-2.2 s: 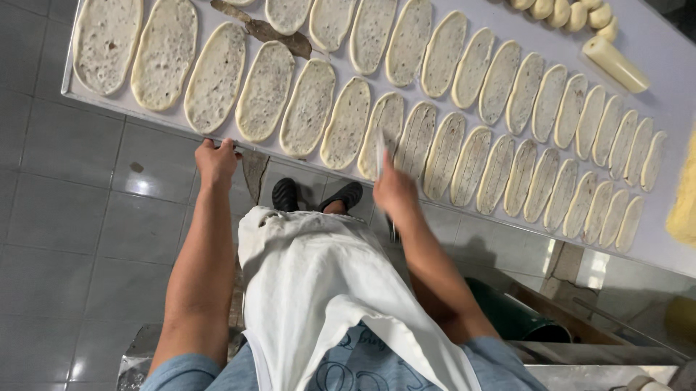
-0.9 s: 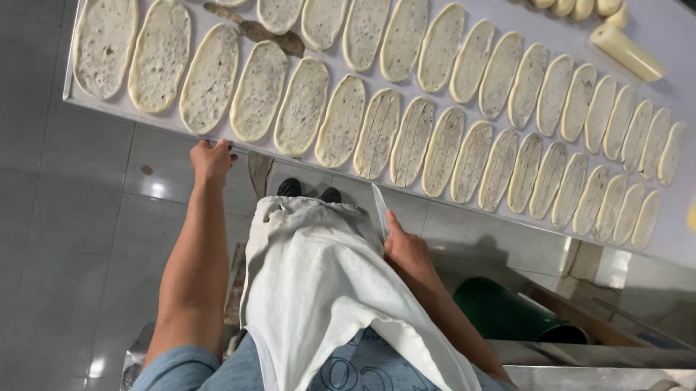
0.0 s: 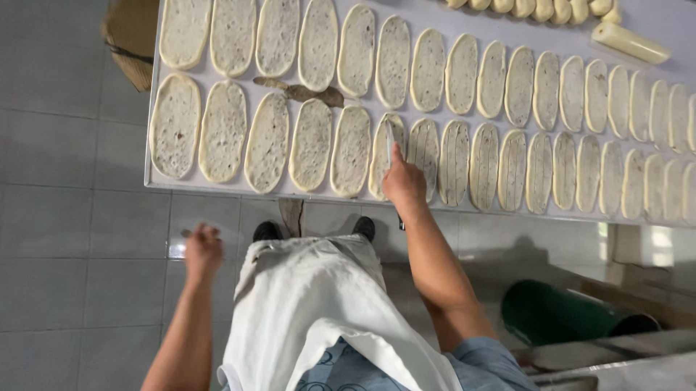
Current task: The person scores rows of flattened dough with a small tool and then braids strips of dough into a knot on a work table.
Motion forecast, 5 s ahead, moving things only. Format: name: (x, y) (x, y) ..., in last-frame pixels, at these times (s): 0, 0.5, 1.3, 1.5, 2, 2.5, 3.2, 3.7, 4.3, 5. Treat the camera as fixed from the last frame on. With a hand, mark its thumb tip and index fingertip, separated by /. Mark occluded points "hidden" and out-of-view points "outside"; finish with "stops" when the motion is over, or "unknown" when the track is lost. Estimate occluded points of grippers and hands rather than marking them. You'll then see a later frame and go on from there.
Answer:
black-handled knife: (390, 154) (399, 234) (414, 260) (409, 245) (378, 176) (375, 160) (370, 238) (382, 157) (361, 218) (340, 144)
left hand: (210, 226)/(212, 220) (157, 178)/(164, 168) (164, 190)/(173, 179) (172, 192)/(179, 180) (178, 190)/(181, 177) (173, 185)/(178, 174) (174, 185)/(179, 172) (177, 185)/(181, 174) (183, 186)/(186, 175) (197, 186)/(198, 174)
right hand: (390, 170)/(398, 142) (404, 251)/(409, 222) (419, 275)/(425, 246) (412, 266)/(417, 237) (382, 192)/(388, 162) (377, 176)/(383, 148) (375, 258)/(380, 228) (382, 177)/(389, 148) (365, 239)/(370, 207) (342, 166)/(350, 136)

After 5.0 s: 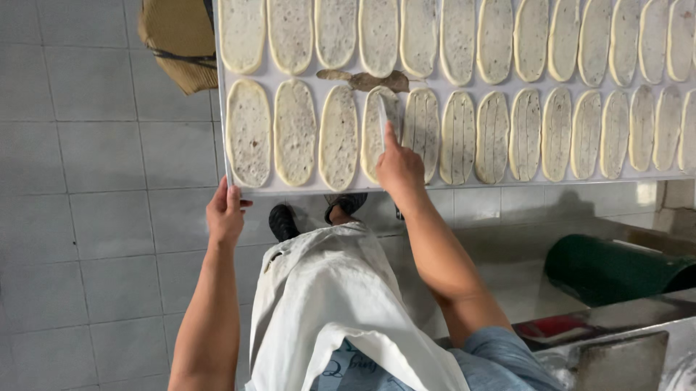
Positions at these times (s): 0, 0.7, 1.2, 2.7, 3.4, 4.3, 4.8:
black-handled knife: (384, 130) (398, 210) (396, 159) (374, 133) (342, 186) (304, 148) (302, 238)
left hand: (237, 185)/(236, 172) (237, 186)/(235, 171) (235, 184)/(233, 169) (259, 178)/(252, 163) (247, 190)/(245, 176) (97, 186)/(99, 179) (174, 277)/(175, 275)
right hand: (386, 155)/(393, 122) (401, 228)/(406, 196) (397, 183)/(405, 151) (377, 154)/(383, 121) (352, 210)/(352, 176) (302, 176)/(310, 141) (307, 262)/(315, 227)

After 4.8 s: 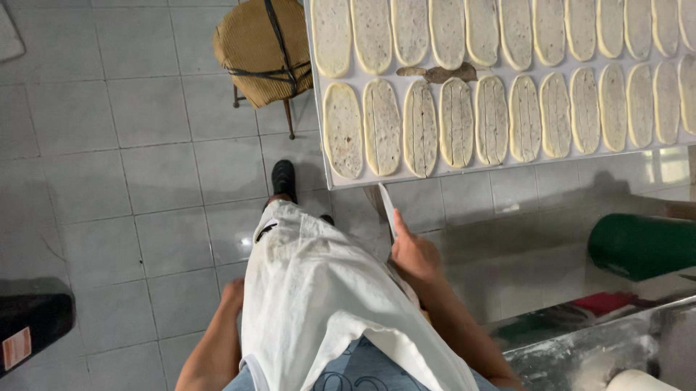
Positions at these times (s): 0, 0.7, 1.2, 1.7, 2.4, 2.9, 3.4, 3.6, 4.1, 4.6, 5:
black-handled knife: (390, 215) (390, 193) (347, 131) (358, 212) (370, 205) (365, 84) (345, 42) (339, 116) (341, 29) (370, 59) (369, 30)
left hand: (257, 271)/(255, 270) (223, 240)/(222, 237) (223, 255)/(223, 255) (228, 254)/(227, 254) (232, 259)/(231, 260) (230, 209)/(228, 209) (189, 179)/(190, 183) (199, 151)/(197, 152) (206, 171)/(205, 173) (213, 172)/(213, 173) (205, 194)/(206, 196)
right hand: (398, 237)/(401, 203) (393, 219)/(399, 186) (352, 155)/(355, 121) (367, 233)/(365, 196) (379, 230)/(379, 197) (370, 111)/(372, 75) (347, 81)/(355, 43) (345, 135)/(346, 97) (343, 63)/(349, 27) (377, 81)/(381, 53) (372, 71)/(378, 34)

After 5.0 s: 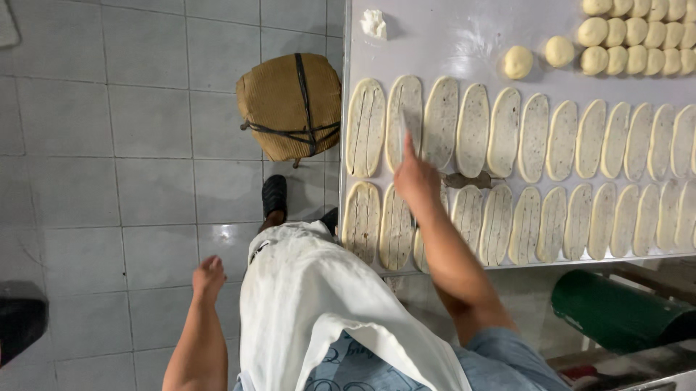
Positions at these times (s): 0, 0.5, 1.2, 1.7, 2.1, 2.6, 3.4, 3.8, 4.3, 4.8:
black-handled knife: (405, 134) (411, 130) (428, 155) (420, 187) (439, 114) (458, 185) (461, 143) (454, 113) (474, 127) (472, 193)
left hand: (222, 255)/(221, 254) (224, 245)/(224, 242) (225, 263)/(224, 261) (229, 267)/(228, 266) (232, 259)/(231, 256) (243, 264)/(245, 266) (279, 288)/(279, 294) (246, 244)/(244, 240) (272, 264)/(269, 262) (278, 271)/(275, 270)
right hand: (403, 173)/(413, 138) (411, 159)/(420, 125) (429, 181)/(437, 149) (422, 208)/(432, 176) (437, 135)/(446, 102) (461, 204)/(466, 172) (461, 170)/(470, 139) (448, 151)/(459, 117) (474, 153)/(484, 123) (475, 205)/(483, 172)

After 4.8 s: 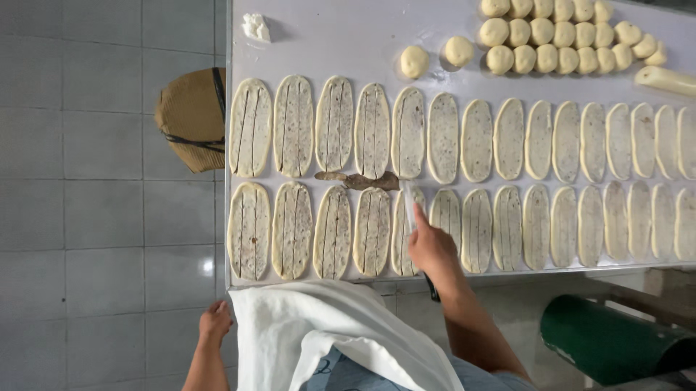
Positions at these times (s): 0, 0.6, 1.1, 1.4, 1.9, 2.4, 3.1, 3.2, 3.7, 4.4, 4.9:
black-handled knife: (411, 213) (424, 200) (450, 135) (439, 174) (449, 140) (470, 210) (475, 228) (482, 191) (481, 187) (519, 140) (523, 205)
left hand: (226, 298)/(225, 297) (216, 270)/(212, 268) (242, 283)/(231, 273) (269, 299)/(267, 299) (271, 284)/(272, 285) (284, 304)/(283, 304) (289, 303)/(288, 303) (288, 303)/(287, 302) (291, 296)/(289, 295) (326, 303)/(323, 300) (349, 316)/(346, 316)
right hand: (414, 225)/(420, 191) (428, 222)/(434, 192) (450, 159)/(457, 131) (441, 204)/(447, 171) (447, 162)/(454, 132) (478, 232)/(481, 202) (480, 242)/(485, 211) (487, 217)/(494, 187) (481, 213)/(488, 183) (517, 163)/(525, 134) (529, 220)/(532, 191)

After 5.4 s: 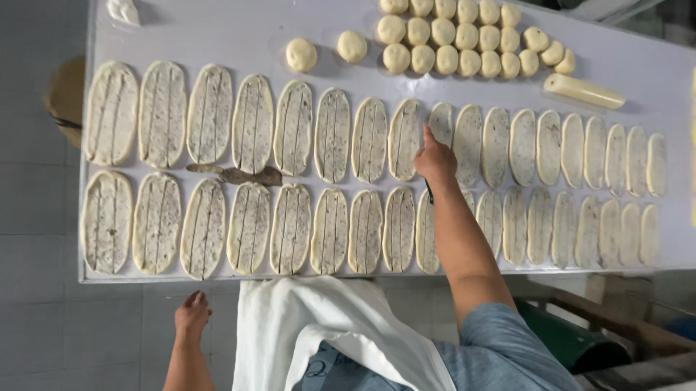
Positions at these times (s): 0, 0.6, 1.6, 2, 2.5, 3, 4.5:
black-handled knife: (422, 133) (415, 171) (417, 206) (443, 144) (427, 213) (455, 139) (492, 151)
left hand: (203, 292)/(203, 291) (215, 264)/(203, 256) (264, 289)/(260, 290) (236, 273)/(236, 274) (250, 281)/(247, 283) (246, 284)/(244, 285) (270, 284)/(269, 283)
right hand: (423, 153)/(427, 127) (414, 198)/(422, 170) (417, 229)/(424, 195) (444, 164)/(450, 138) (429, 231)/(433, 201) (454, 160)/(459, 135) (489, 172)/(495, 146)

